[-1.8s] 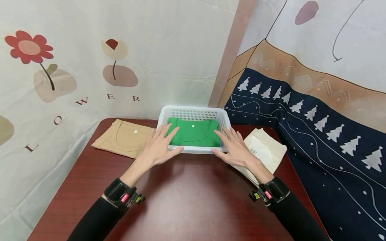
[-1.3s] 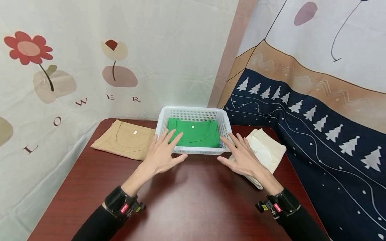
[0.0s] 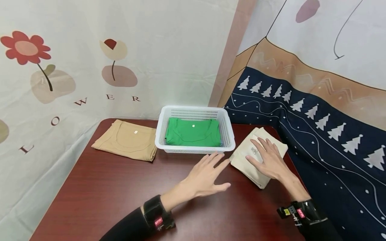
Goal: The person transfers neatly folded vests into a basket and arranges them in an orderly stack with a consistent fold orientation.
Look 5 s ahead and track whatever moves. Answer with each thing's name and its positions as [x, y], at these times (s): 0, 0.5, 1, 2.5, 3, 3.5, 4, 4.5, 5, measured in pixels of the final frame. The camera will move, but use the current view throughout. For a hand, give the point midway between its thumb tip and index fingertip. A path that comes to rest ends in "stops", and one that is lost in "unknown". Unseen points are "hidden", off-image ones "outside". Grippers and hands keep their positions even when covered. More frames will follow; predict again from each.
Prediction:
folded cream vest: [258, 155] [258, 155] [258, 155] [259, 159] [258, 161] [258, 165] [256, 172] [250, 178] [238, 182]
left hand: [231, 172] [244, 177] [245, 170] [239, 164] [238, 165] [235, 167] [229, 170] [220, 171] [207, 168]
right hand: [251, 149] [262, 145] [269, 139] [274, 140] [278, 145] [280, 151] [280, 157] [275, 163] [265, 173]

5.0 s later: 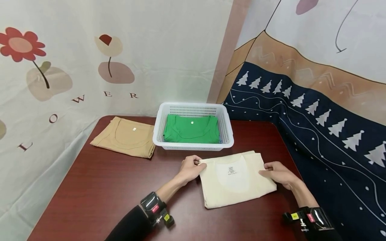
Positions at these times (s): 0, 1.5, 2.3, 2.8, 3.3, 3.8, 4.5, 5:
folded cream vest: [235, 179] [199, 184] [199, 184] [198, 183] [198, 179] [198, 169] [196, 149] [196, 139]
left hand: [205, 165] [173, 163] [172, 174] [170, 170] [168, 166] [166, 155] [165, 135] [167, 125]
right hand: [264, 170] [228, 185] [227, 182] [228, 181] [230, 177] [231, 164] [229, 143] [227, 132]

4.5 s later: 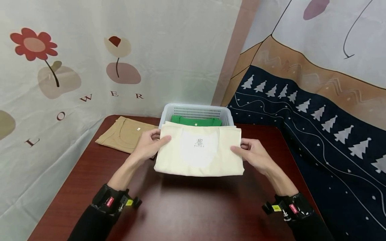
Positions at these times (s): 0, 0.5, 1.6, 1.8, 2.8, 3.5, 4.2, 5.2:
folded cream vest: [200, 151] [199, 140] [200, 125] [200, 124] [200, 125] [197, 128] stops
left hand: [169, 136] [171, 126] [173, 111] [174, 110] [175, 113] [174, 117] [174, 122] [174, 123]
right hand: [232, 146] [230, 135] [228, 120] [229, 118] [226, 122] [224, 124] [222, 126] [222, 128]

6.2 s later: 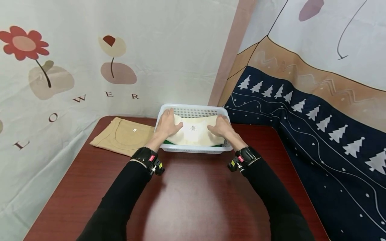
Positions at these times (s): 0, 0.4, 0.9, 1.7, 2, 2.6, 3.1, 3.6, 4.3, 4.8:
left hand: [177, 115] [178, 114] [175, 116] [165, 125] [159, 129] [143, 135] [128, 139] [116, 139] [113, 133] [111, 130]
right hand: [215, 121] [211, 119] [207, 122] [202, 128] [198, 132] [185, 139] unknown

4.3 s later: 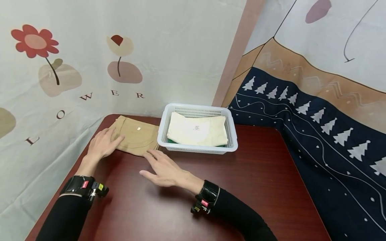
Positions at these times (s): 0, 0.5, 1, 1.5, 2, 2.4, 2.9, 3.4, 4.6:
folded tan vest: [129, 137] [129, 137] [129, 137] [131, 137] [131, 137] [130, 138] [127, 143] [126, 153] [140, 175]
left hand: [118, 131] [116, 128] [112, 128] [108, 134] [109, 134] [108, 137] [104, 140] [101, 154] [113, 178]
right hand: [142, 163] [150, 160] [153, 156] [153, 154] [153, 151] [153, 150] [151, 156] [151, 166] [173, 191]

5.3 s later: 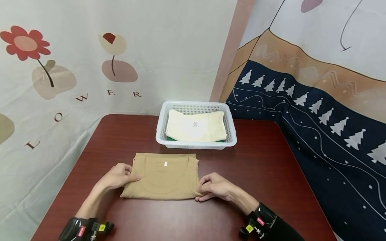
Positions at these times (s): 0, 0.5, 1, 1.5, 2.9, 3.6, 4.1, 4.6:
folded tan vest: [163, 177] [169, 175] [169, 172] [169, 172] [181, 180] [187, 176] [190, 161] [193, 140]
left hand: [136, 180] [142, 178] [144, 173] [144, 170] [155, 176] [158, 172] [160, 156] [166, 134]
right hand: [198, 192] [202, 181] [199, 166] [193, 166] [208, 173] [216, 167] [221, 152] [224, 131]

